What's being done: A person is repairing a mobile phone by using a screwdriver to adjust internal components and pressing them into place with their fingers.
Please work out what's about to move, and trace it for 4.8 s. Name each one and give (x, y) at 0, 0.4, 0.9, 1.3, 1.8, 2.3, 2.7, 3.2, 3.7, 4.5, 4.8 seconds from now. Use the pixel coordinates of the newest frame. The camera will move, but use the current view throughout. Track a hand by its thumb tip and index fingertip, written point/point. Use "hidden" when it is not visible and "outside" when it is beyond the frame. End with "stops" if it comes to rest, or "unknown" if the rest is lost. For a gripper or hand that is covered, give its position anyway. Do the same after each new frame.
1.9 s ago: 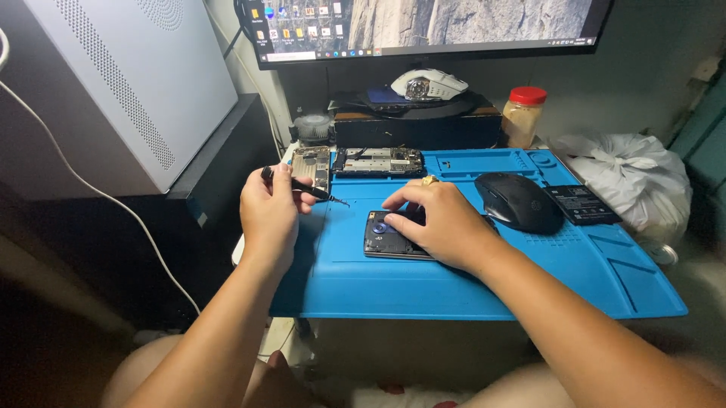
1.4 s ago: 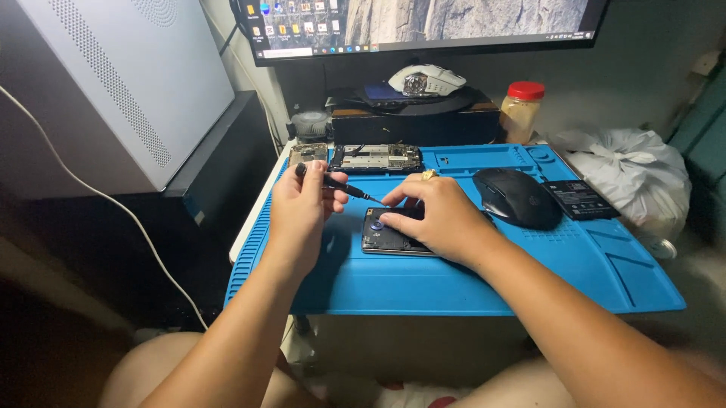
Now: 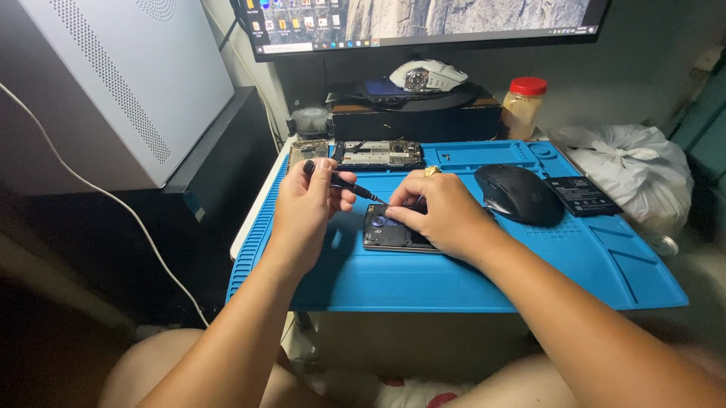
black precision screwdriver: (343, 184) (343, 184) (344, 184) (345, 184) (341, 181) (321, 167) (332, 173) (337, 173) (361, 166) (366, 175) (367, 178)
left hand: (326, 161)/(339, 163) (325, 160)/(338, 162) (326, 162)/(340, 163) (328, 161)/(340, 163) (317, 159)/(332, 159) (312, 149)/(289, 127) (331, 151)/(305, 132) (339, 154)/(315, 133) (367, 153)/(369, 131) (376, 140)/(378, 145) (374, 144)/(380, 144)

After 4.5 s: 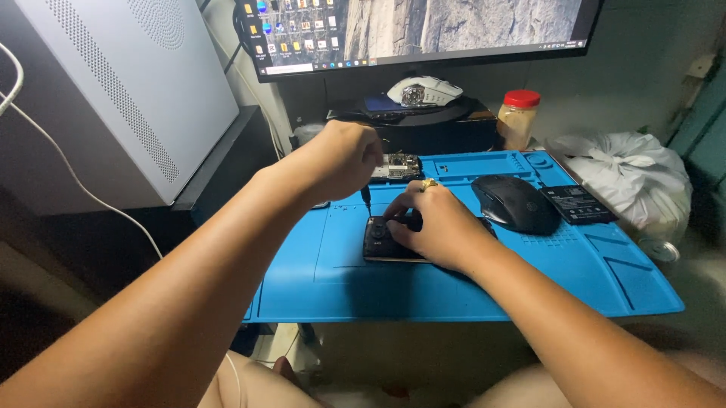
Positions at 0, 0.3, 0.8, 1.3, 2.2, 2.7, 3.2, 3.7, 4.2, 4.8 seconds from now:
black precision screwdriver: (364, 188) (366, 191) (365, 192) (335, 191) (302, 200) (299, 198) (299, 199) (302, 197) (307, 192) (337, 207)
left hand: (373, 155)/(376, 159) (371, 159)/(377, 159) (372, 157)/(379, 158) (324, 168)/(335, 154) (281, 185)/(288, 174) (279, 182)/(284, 170) (277, 184)/(282, 173) (283, 181)/(287, 168) (281, 176)/(285, 165) (314, 189)/(321, 182)

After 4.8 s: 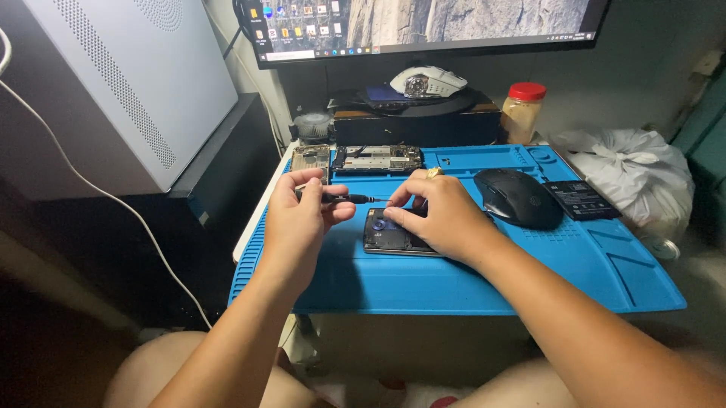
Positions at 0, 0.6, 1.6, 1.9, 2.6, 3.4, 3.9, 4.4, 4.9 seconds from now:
black precision screwdriver: (338, 198) (338, 201) (339, 193) (328, 190) (330, 197) (305, 193) (319, 201) stops
left hand: (314, 180)/(321, 173) (315, 181)/(322, 172) (314, 169)/(321, 160) (301, 170)/(307, 162) (304, 178)/(309, 170) (274, 184)/(278, 175) (295, 182)/(300, 175) stops
right hand: (390, 212)/(390, 209) (393, 210)/(396, 212) (394, 214)/(397, 214) (394, 209)/(395, 211) (394, 205)/(394, 210) (370, 197)/(369, 189) (373, 210)/(372, 206) stops

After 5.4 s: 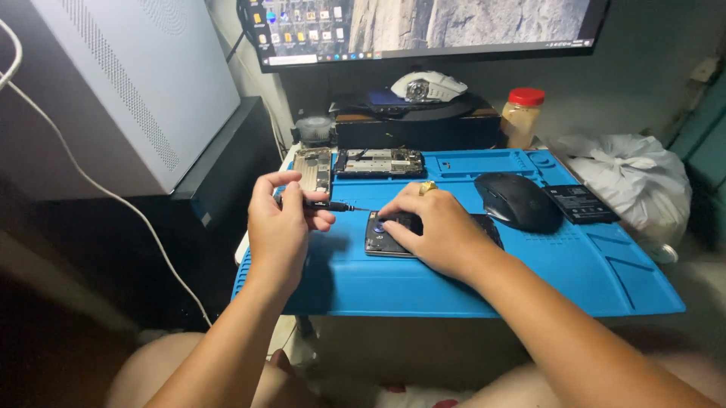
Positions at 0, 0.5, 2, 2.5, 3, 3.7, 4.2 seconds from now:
black precision screwdriver: (321, 205) (337, 215) (361, 189) (360, 191) (357, 195) (354, 204) (314, 206)
left hand: (291, 184)/(298, 175) (325, 177)/(335, 163) (370, 182)/(391, 171) (368, 185)/(390, 177) (367, 187)/(387, 174) (352, 184)/(378, 167) (289, 186)/(312, 170)

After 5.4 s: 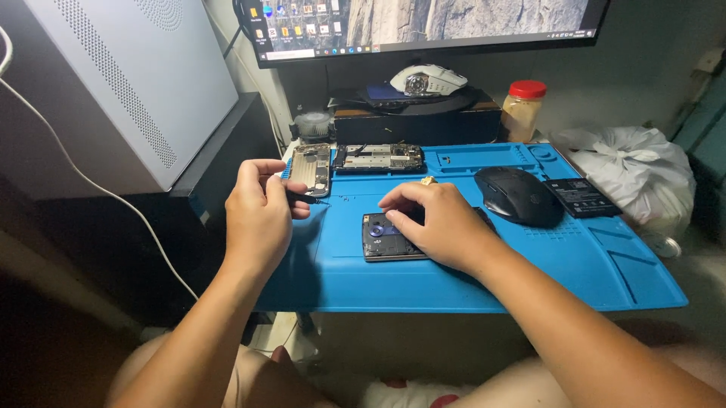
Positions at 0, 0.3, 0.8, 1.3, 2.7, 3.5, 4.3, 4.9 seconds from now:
black precision screwdriver: (295, 196) (297, 192) (334, 201) (334, 203) (285, 185) stops
left hand: (271, 178)/(282, 167) (273, 177)/(284, 163) (313, 187)/(322, 174) (312, 187)/(324, 176) (268, 181)/(266, 171) (258, 186)/(249, 177) (253, 184)/(246, 175) (253, 181)/(247, 173)

